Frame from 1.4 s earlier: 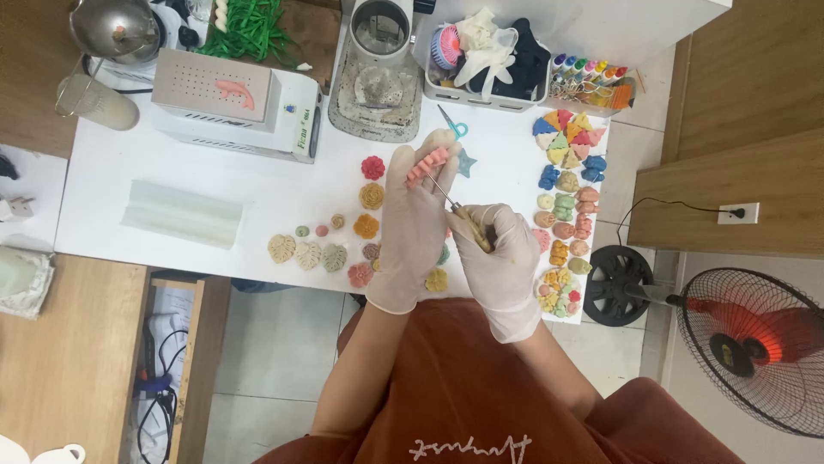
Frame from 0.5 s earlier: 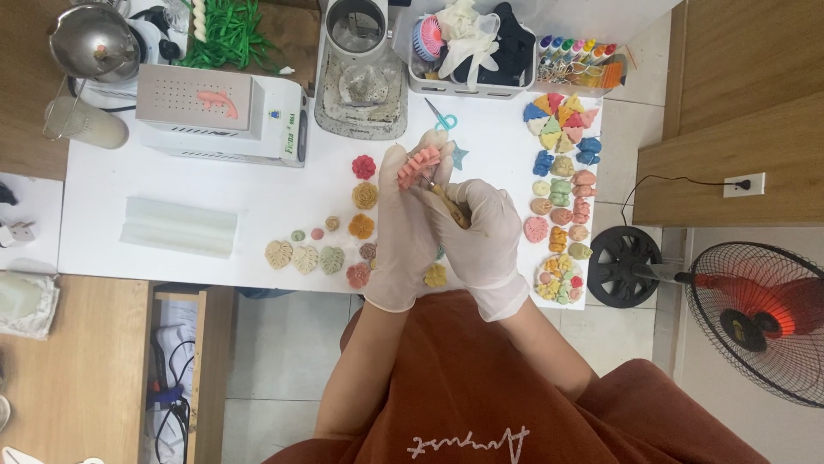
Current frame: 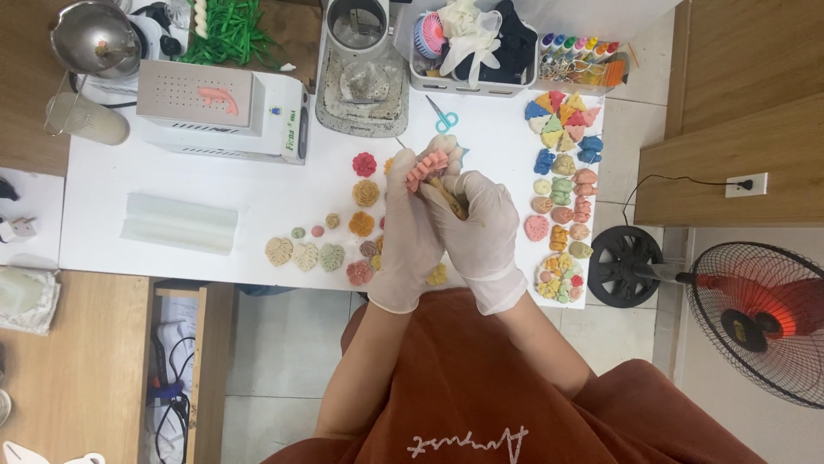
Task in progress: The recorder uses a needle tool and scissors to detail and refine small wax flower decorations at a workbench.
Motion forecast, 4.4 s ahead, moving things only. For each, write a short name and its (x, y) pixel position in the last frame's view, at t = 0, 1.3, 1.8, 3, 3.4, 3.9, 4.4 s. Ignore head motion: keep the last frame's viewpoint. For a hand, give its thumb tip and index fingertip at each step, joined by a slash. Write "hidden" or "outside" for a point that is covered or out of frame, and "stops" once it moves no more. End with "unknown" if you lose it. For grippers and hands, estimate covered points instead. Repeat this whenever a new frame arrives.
large pink wax daisy: (426, 168) (412, 163) (391, 161) (425, 192) (428, 211) (325, 226) (288, 175)
wooden-handled needle tool: (438, 188) (435, 199) (449, 209) (494, 198) (503, 179) (342, 207) (320, 167)
left hand: (404, 153)/(435, 151) (428, 184)/(406, 139) (356, 140)/(404, 126) (387, 171)/(450, 148) (394, 194)/(452, 177) (316, 205)/(335, 201) (150, 118)/(203, 126)
right hand: (426, 188)/(447, 194) (428, 205)/(445, 210) (441, 217)/(461, 222) (492, 204)/(507, 205) (482, 197)/(498, 173) (329, 219)/(334, 204) (301, 171)/(305, 190)

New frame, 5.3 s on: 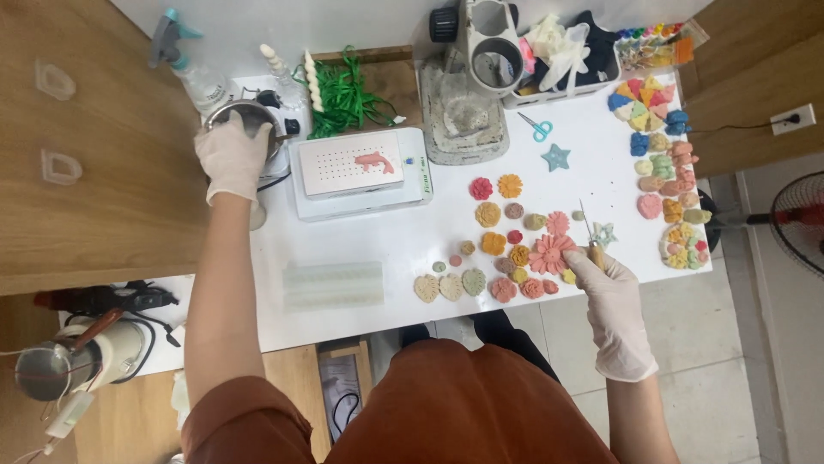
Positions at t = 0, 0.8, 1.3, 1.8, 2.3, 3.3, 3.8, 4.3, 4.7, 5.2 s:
large pink wax daisy: (551, 253) (571, 267) (618, 272) (602, 280) (590, 259) (715, 236) (632, 264) (291, 172) hidden hidden
wooden-handled needle tool: (594, 245) (608, 261) (651, 275) (625, 286) (605, 261) (664, 185) (619, 204) (552, 240) (547, 255) (557, 250)
pink wax fish: (375, 161) (383, 165) (467, 216) (470, 225) stops
left hand: (264, 135)/(245, 127) (376, 179)/(370, 148) (468, 221)/(460, 213) (477, 229)/(466, 215) (574, 251)/(587, 235) (691, 227)/(701, 205) (608, 242)/(627, 203) (277, 144)/(300, 145) (260, 107)/(261, 115) (244, 119)/(243, 126)
right hand: (570, 255)/(566, 256) (591, 268)/(587, 270) (640, 275)/(633, 286) (625, 283)/(625, 303) (608, 263)/(599, 267) (723, 186)/(699, 190) (685, 215)/(658, 216) (569, 249)/(553, 250) (548, 253)/(536, 254) (558, 250)/(546, 251)

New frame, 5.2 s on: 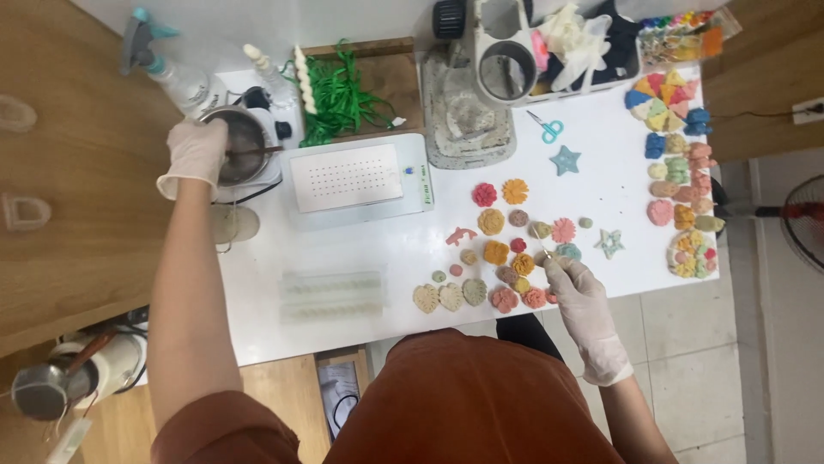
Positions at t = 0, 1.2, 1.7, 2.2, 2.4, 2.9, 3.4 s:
large pink wax daisy: hidden hidden hidden hidden (638, 376) (517, 351) (429, 399)
wooden-handled needle tool: (547, 254) (528, 164) (547, 172) stops
right hand: (548, 263)/(536, 261) (544, 171)/(547, 166) (547, 96)/(546, 88) (539, 105)/(544, 104) (540, 108)/(541, 108) (521, 97)/(519, 101) (263, 106)/(276, 113)

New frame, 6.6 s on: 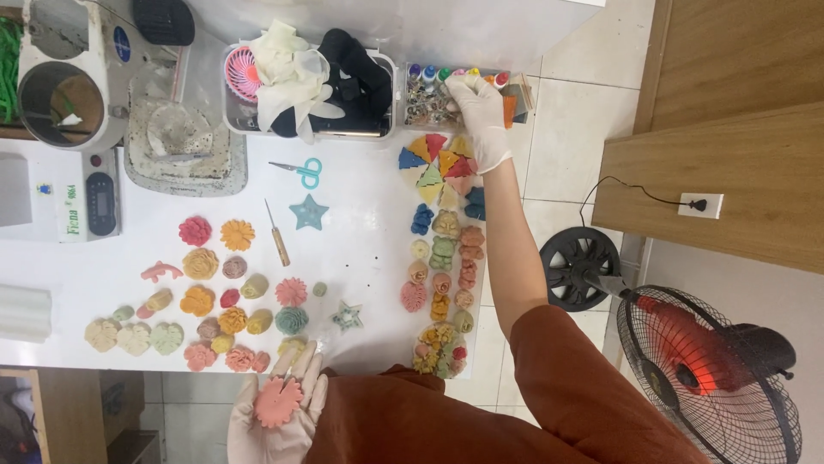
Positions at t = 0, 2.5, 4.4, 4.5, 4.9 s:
right hand: (451, 80)/(448, 84) (424, 103)/(424, 98) (423, 108)/(425, 103) (418, 106)/(421, 101) (414, 104)/(417, 102)

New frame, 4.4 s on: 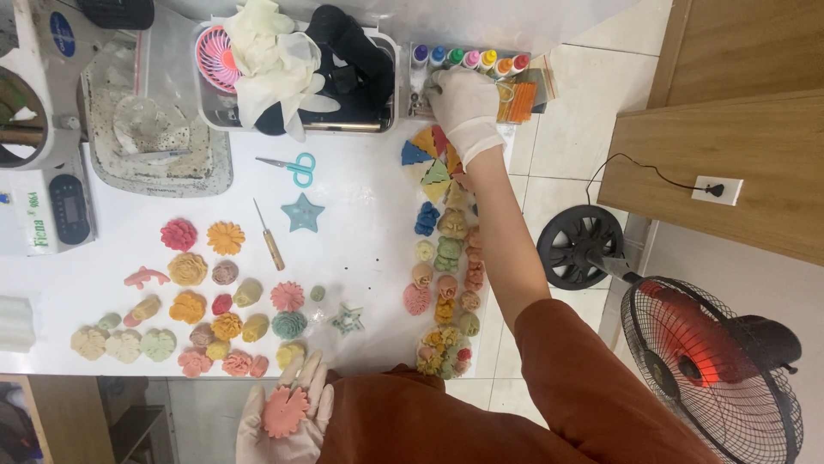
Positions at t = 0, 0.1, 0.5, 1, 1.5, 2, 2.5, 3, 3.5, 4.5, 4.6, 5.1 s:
large pink wax daisy: hidden hidden hidden (292, 406) (294, 412) (246, 457) outside outside outside outside outside outside
short thin candle wick: hidden hidden hidden hidden (454, 186) (384, 348) outside outside hidden hidden hidden hidden
right hand: (427, 89)/(430, 82) (421, 86)/(425, 80) (417, 82)/(420, 79) (454, 92)/(460, 92) (460, 199)/(448, 169) (406, 380)/(392, 368) outside outside outside outside outside outside

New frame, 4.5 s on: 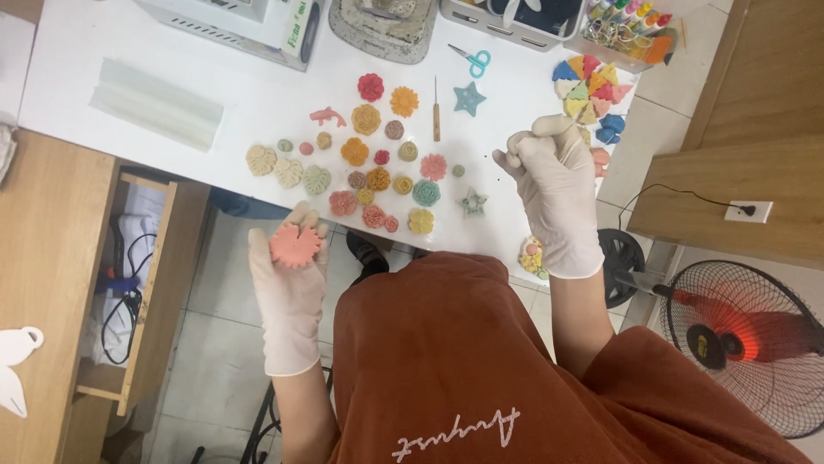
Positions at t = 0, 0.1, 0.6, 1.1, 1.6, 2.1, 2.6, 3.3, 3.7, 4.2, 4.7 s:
large pink wax daisy: (295, 245) (310, 240) (362, 237) (382, 227) (430, 207) (432, 179) (430, 172) (431, 170) (432, 169) (435, 167) (437, 164)
short thin candle wick: hidden hidden hidden hidden (460, 198) (458, 181) (446, 180) (446, 176) (445, 175) hidden hidden
left hand: (251, 230)/(299, 210) (265, 225)/(314, 205) (319, 214)/(367, 198) (341, 204)/(382, 193) (390, 176)/(447, 172) (393, 163)/(432, 144) (392, 170)/(436, 154) (401, 171)/(436, 154) (402, 174)/(436, 154) (416, 178)/(436, 146) (424, 181)/(436, 145)
right hand: (524, 143)/(538, 132) (519, 144)/(532, 130) (531, 147)/(549, 136) (505, 166)/(523, 141) (502, 161)/(492, 153) (475, 183)/(476, 176) (457, 184)/(464, 172) (459, 180)/(465, 169) (456, 180)/(464, 167) (455, 183)/(458, 171) (455, 182)/(458, 171)

